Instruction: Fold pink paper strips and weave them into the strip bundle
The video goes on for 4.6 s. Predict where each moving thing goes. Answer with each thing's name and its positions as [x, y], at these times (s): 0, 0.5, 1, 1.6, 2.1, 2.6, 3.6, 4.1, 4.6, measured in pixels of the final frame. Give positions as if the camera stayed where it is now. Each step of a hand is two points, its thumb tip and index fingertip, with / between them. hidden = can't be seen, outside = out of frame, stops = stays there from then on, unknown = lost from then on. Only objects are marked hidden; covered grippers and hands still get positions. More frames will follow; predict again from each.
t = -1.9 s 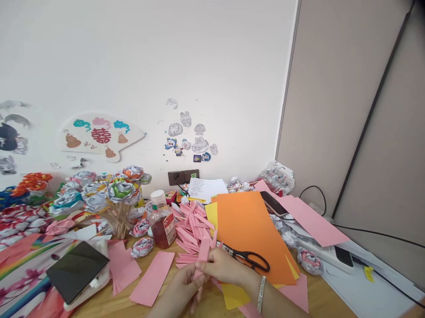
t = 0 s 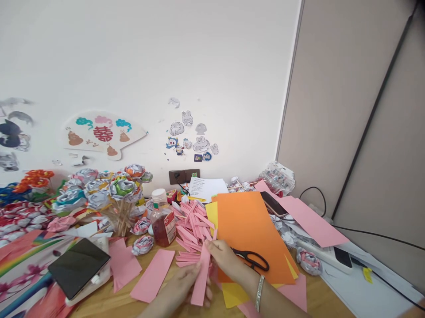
pink paper strip: [201, 276] [199, 278] [194, 261] [195, 272] [197, 282] [197, 284] [194, 285] stops
left hand: [205, 261]/[209, 281] [204, 256]/[205, 270] [198, 259]/[197, 269] [198, 257]/[191, 274] [199, 259]/[197, 274] [199, 259]/[196, 276] [200, 260]/[192, 274] [197, 257]/[190, 272] [195, 259]/[190, 273]
right hand: [206, 240]/[212, 256] [204, 241]/[206, 257] [200, 246]/[200, 259] [199, 249]/[199, 260] [198, 254]/[206, 260] [198, 257]/[208, 260] [200, 251]/[204, 262] [199, 256]/[201, 261] [198, 252]/[202, 262]

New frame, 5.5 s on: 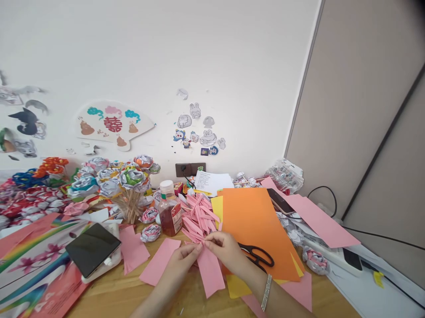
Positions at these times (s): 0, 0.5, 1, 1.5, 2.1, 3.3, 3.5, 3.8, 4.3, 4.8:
pink paper strip: [211, 271] [213, 271] [214, 272] [212, 277] [209, 278] [212, 278] [211, 280] [210, 281] [213, 277] [215, 276]
right hand: [205, 242]/[202, 246] [206, 243]/[204, 247] [206, 245]/[203, 249] [206, 246]/[203, 250] [204, 245]/[202, 250] [205, 249]/[207, 254] stops

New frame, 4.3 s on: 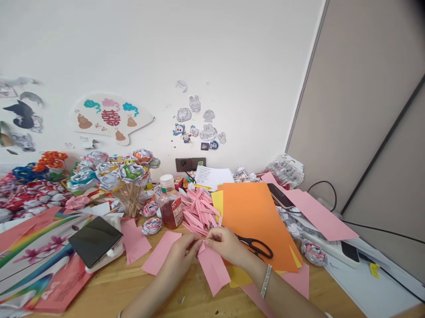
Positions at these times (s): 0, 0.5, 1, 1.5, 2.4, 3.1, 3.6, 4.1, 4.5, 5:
pink paper strip: [214, 269] [215, 267] [217, 262] [216, 262] [200, 224] [201, 223] [203, 224] [202, 224] stops
left hand: [202, 240]/[203, 250] [204, 239]/[203, 249] [203, 239]/[202, 249] [205, 241]/[203, 254] [202, 236]/[199, 244] [207, 239]/[202, 243] [209, 241]/[202, 245] [208, 241]/[201, 246] [208, 243]/[203, 241] [205, 238]/[202, 245]
right hand: [206, 242]/[207, 247] [206, 242]/[208, 248] [205, 241]/[208, 248] [205, 243]/[208, 247] [205, 238]/[204, 241] [206, 238]/[207, 238] [208, 238]/[207, 239] [208, 240]/[206, 242] [208, 235]/[207, 226] [205, 240]/[204, 226]

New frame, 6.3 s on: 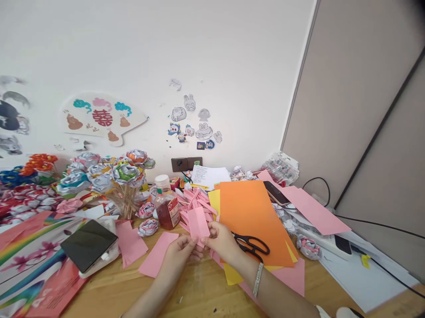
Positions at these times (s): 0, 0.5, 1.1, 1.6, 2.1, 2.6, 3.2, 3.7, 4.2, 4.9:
pink paper strip: [198, 224] [206, 223] [201, 227] [196, 249] [196, 255] [198, 256] [197, 256] [197, 258] [195, 255] [197, 254]
left hand: [201, 236]/[200, 246] [204, 240]/[202, 253] [202, 240]/[197, 257] [198, 237]/[197, 248] [199, 239]/[199, 250] [204, 238]/[200, 252] [202, 238]/[199, 252] [201, 241]/[198, 253] [198, 239]/[191, 252] [196, 230]/[200, 241]
right hand: [201, 240]/[203, 234] [199, 235]/[201, 233] [202, 232]/[208, 236] [205, 228]/[203, 236] [200, 238]/[200, 236] [203, 234]/[205, 239] [201, 234]/[203, 237] [200, 235]/[203, 239] [202, 235]/[207, 244] [205, 237]/[208, 245]

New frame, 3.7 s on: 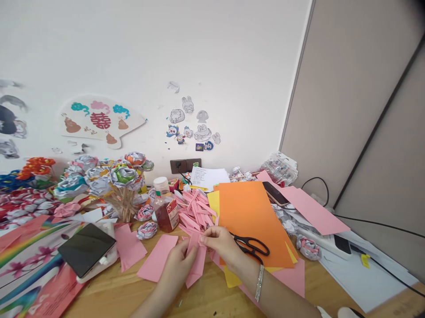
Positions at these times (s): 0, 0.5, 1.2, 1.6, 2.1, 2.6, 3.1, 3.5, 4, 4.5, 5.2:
pink paper strip: [197, 261] [194, 257] [196, 257] [204, 260] [206, 262] [206, 258] [205, 256] [204, 260] [204, 263] [204, 263] [204, 275]
left hand: [200, 243]/[197, 256] [197, 241]/[190, 255] [195, 232]/[200, 244] [199, 234]/[202, 243] [199, 236]/[203, 245] [201, 240]/[203, 241] [198, 237]/[201, 241] [200, 240]/[204, 241] [202, 241]/[203, 243] [203, 243]/[198, 252] [204, 245]/[197, 253]
right hand: [199, 238]/[202, 241] [201, 237]/[206, 246] [204, 239]/[207, 247] [207, 241]/[211, 247] [201, 242]/[210, 246] [203, 236]/[206, 240] [203, 237]/[205, 240] [201, 238]/[204, 243] [201, 237]/[205, 242] [202, 242]/[203, 246] [202, 237]/[203, 245]

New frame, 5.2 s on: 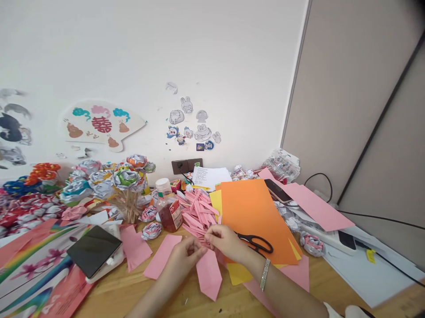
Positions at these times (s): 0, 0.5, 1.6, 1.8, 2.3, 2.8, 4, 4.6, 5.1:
pink paper strip: [209, 274] [197, 236] [200, 238] [201, 237] [204, 243] [203, 245] [204, 244] [204, 243] [205, 241]
left hand: [207, 244]/[201, 252] [188, 229]/[183, 238] [191, 231]/[193, 237] [193, 232]/[194, 239] [198, 236]/[198, 240] [202, 236]/[199, 245] [203, 239]/[199, 245] [204, 239]/[200, 245] [203, 242]/[205, 243]
right hand: [205, 236]/[207, 244] [204, 239]/[207, 242] [211, 229]/[204, 227] [211, 229]/[204, 228] [210, 229]/[210, 238] [207, 235]/[207, 241] [207, 236]/[206, 239] [208, 234]/[207, 237] [209, 232]/[208, 235]

